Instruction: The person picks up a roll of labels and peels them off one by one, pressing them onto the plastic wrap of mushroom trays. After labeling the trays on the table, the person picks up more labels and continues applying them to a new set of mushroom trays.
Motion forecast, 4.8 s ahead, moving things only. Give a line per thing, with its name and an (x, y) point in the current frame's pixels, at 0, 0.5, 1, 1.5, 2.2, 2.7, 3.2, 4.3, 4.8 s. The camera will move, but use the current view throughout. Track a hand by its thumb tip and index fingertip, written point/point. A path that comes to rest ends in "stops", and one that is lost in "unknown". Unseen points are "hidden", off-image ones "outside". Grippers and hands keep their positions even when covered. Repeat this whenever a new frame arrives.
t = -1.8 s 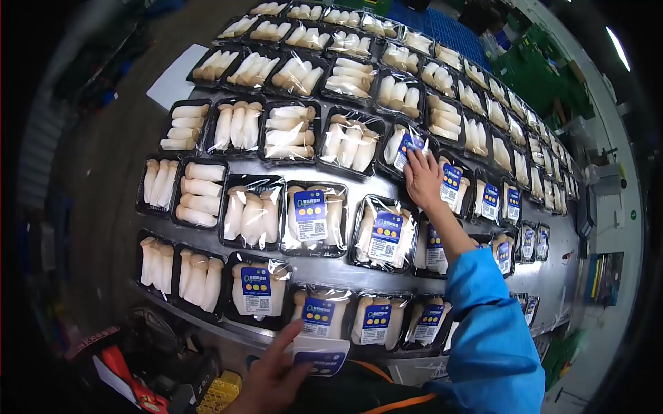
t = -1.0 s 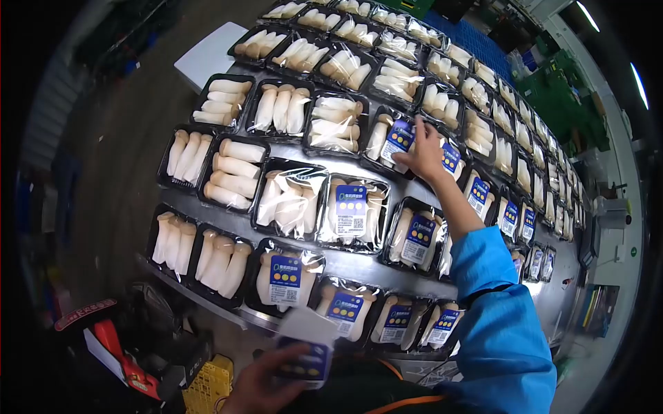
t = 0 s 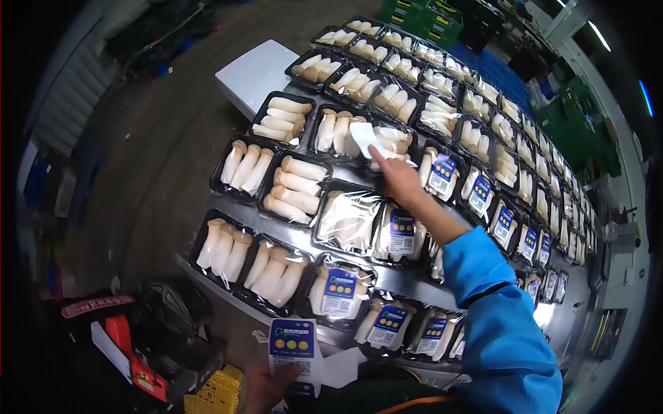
strip of blue and white labels: (294, 357) (290, 341) (305, 370) (332, 400) (314, 394) (326, 404) (284, 375) (236, 357) (211, 355)
black tray of mushrooms: (392, 148) (412, 279) (412, 279) (415, 285) (465, 262) stops
blue and white label: (366, 140) (473, 204) (426, 294) (411, 285) (465, 257) stops
blue and white label: hidden hidden hidden hidden hidden hidden (281, 344) (270, 276) (270, 276)
blue and white label: hidden hidden hidden hidden hidden hidden hidden (203, 267) (218, 252)
left hand: (291, 366)/(292, 363) (286, 364)/(292, 336) (296, 390)/(295, 360) (319, 409)/(312, 384) (306, 387)/(306, 382) (310, 390)/(307, 391) (279, 386)/(280, 381) (233, 367)/(241, 366) (202, 365)/(202, 346)
right hand: (389, 179)/(374, 147) (482, 242)/(491, 218) (433, 305)/(423, 291) (430, 272)/(446, 236) (470, 307)/(484, 294) (331, 404)/(321, 394) (297, 331)/(296, 327) (205, 250)/(207, 244) (231, 276)/(227, 265)

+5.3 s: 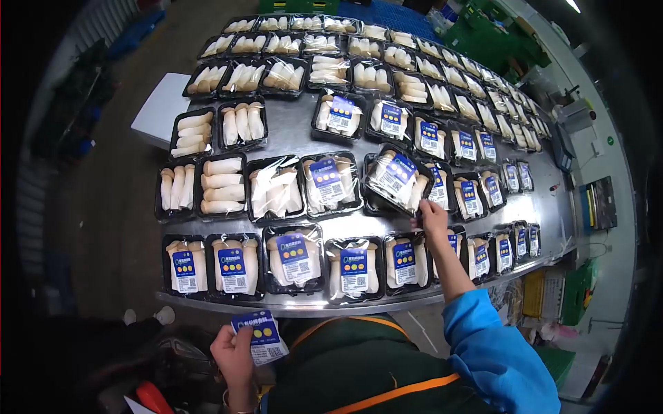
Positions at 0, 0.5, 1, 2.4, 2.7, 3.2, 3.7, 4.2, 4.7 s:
strip of blue and white labels: (259, 336) (283, 348) (290, 340) (219, 326) (198, 319) (207, 326) (213, 315) (231, 332) (212, 333)
black tray of mushrooms: (223, 186) (223, 186) (223, 186) (223, 186) (223, 186) (222, 193) (264, 209) (264, 209) (235, 210)
blue and white label: hidden hidden (312, 239) (264, 179) stops
blue and white label: hidden hidden hidden (209, 288) (204, 137) (195, 124) (322, 176) (280, 212) (245, 207)
left hand: (247, 331)/(246, 324) (274, 343)/(276, 340) (292, 354)/(293, 354) (213, 322)/(222, 324) (198, 328)/(202, 321) (205, 335)/(210, 330) (208, 327)/(193, 291) (224, 333)/(223, 315) (205, 327)/(210, 324)
right hand: (419, 203)/(416, 206) (432, 189)/(436, 175) (334, 216)/(330, 210) (191, 258)/(187, 255) (190, 125)/(190, 113) (211, 160)/(201, 132) (311, 211)/(333, 171) (274, 198)/(277, 189) (229, 234)/(231, 202)

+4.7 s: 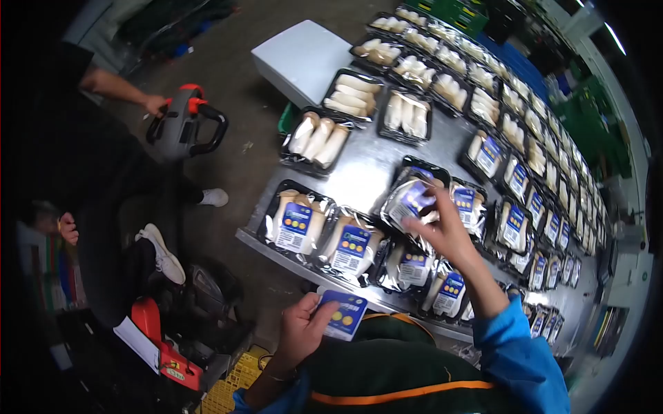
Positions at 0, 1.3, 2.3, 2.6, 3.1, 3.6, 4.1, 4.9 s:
strip of blue and white labels: (340, 314) (320, 270) (299, 254) (290, 258) (304, 266) (274, 265) (293, 379) (311, 378)
black tray of mushrooms: (353, 95) (353, 95) (351, 98) (368, 95) stops
blue and white label: hidden (383, 124) (423, 115) stops
blue and white label: hidden hidden hidden hidden (344, 103) (361, 92) stops
left hand: (334, 305)/(338, 303) (314, 283)/(318, 281) (287, 247)/(293, 244) (279, 248)/(288, 246) (308, 266)/(305, 269) (275, 288)/(268, 242) (280, 386)/(282, 380) outside
right hand: (407, 224)/(417, 194) (405, 103)/(404, 95) (366, 110)/(372, 121) (400, 78)/(399, 67) (370, 83)/(369, 80) (364, 111)/(362, 100) (315, 322)/(321, 339) (303, 387)/(290, 373)

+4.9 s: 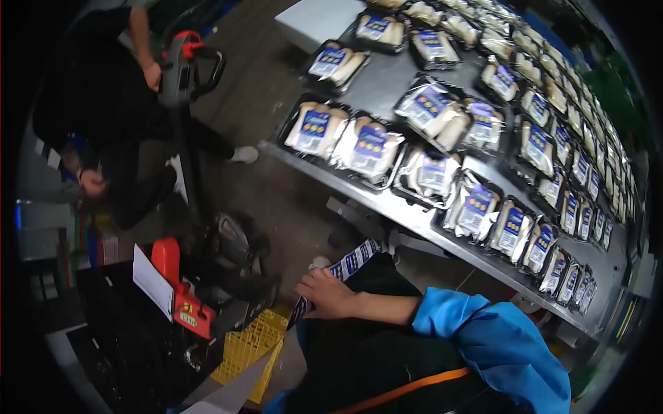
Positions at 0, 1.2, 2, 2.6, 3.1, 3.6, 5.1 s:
strip of blue and white labels: (316, 290) (143, 38) outside outside outside hidden (565, 10)
right hand: (309, 311)/(295, 290) (206, 126)/(209, 118) outside outside outside unknown

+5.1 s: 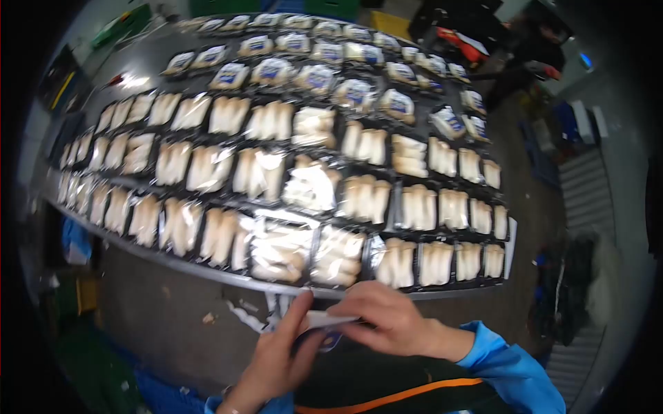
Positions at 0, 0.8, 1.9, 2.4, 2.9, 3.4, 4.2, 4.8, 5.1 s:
strip of blue and white labels: (321, 329) (434, 236) (446, 230) (466, 242) (472, 231) (427, 264) (437, 270) (447, 276) (438, 278)
blue and white label: hidden hidden hidden (512, 177) (493, 170) stops
blue and white label: hidden hidden hidden hidden hidden (450, 148) (403, 164) (403, 152) (410, 146)
left hand: (322, 336)/(309, 295) (445, 252)/(423, 218) (451, 244)/(441, 230) (469, 252)/(464, 250) (472, 237)/(463, 221) (438, 265)/(431, 271) (437, 284)/(428, 269) (439, 270)/(435, 267) (431, 269)/(426, 275)
right hand: (344, 330)/(337, 310) (444, 156)/(445, 143) (474, 164)/(483, 148) (527, 164)/(526, 160) (494, 176)/(497, 164) (475, 133)/(471, 129) (410, 136)/(409, 134) (447, 165)/(446, 164) (437, 173)/(429, 164)

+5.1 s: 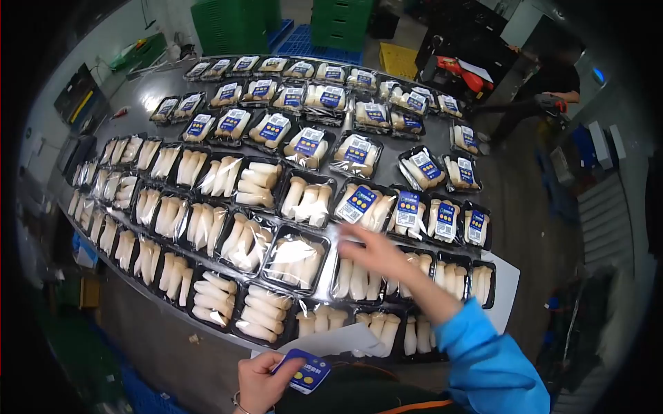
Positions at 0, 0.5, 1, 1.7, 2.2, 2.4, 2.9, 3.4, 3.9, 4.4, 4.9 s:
strip of blue and white labels: (304, 369) (204, 390) (245, 390) (303, 390) (407, 383) (420, 385) (439, 376) (430, 375) (425, 377) (452, 375) (409, 397)
blue and white label: hidden hidden hidden (455, 295) (412, 272) (421, 277) (407, 276) stops
blue and white label: hidden hidden hidden hidden hidden hidden hidden hidden (499, 290) (484, 281) (484, 281)
left hand: (295, 359)/(291, 362) (205, 396)/(208, 392) (248, 407)/(244, 378) (308, 392)/(309, 383) (400, 387)/(400, 376) (414, 383)/(409, 378) (431, 369)/(423, 371) (427, 389)/(427, 369) (430, 382)/(426, 376) (450, 376)/(451, 367) (416, 410)/(402, 379)
right hand: (343, 250)/(341, 237) (365, 274)/(362, 256) (370, 250)/(382, 229) (459, 298)/(464, 279) (421, 276)/(422, 264) (427, 269)/(422, 259) (452, 359)/(445, 348) (457, 287)/(462, 266) (506, 282)/(507, 272) (486, 319)/(487, 305) (461, 340)/(463, 325)

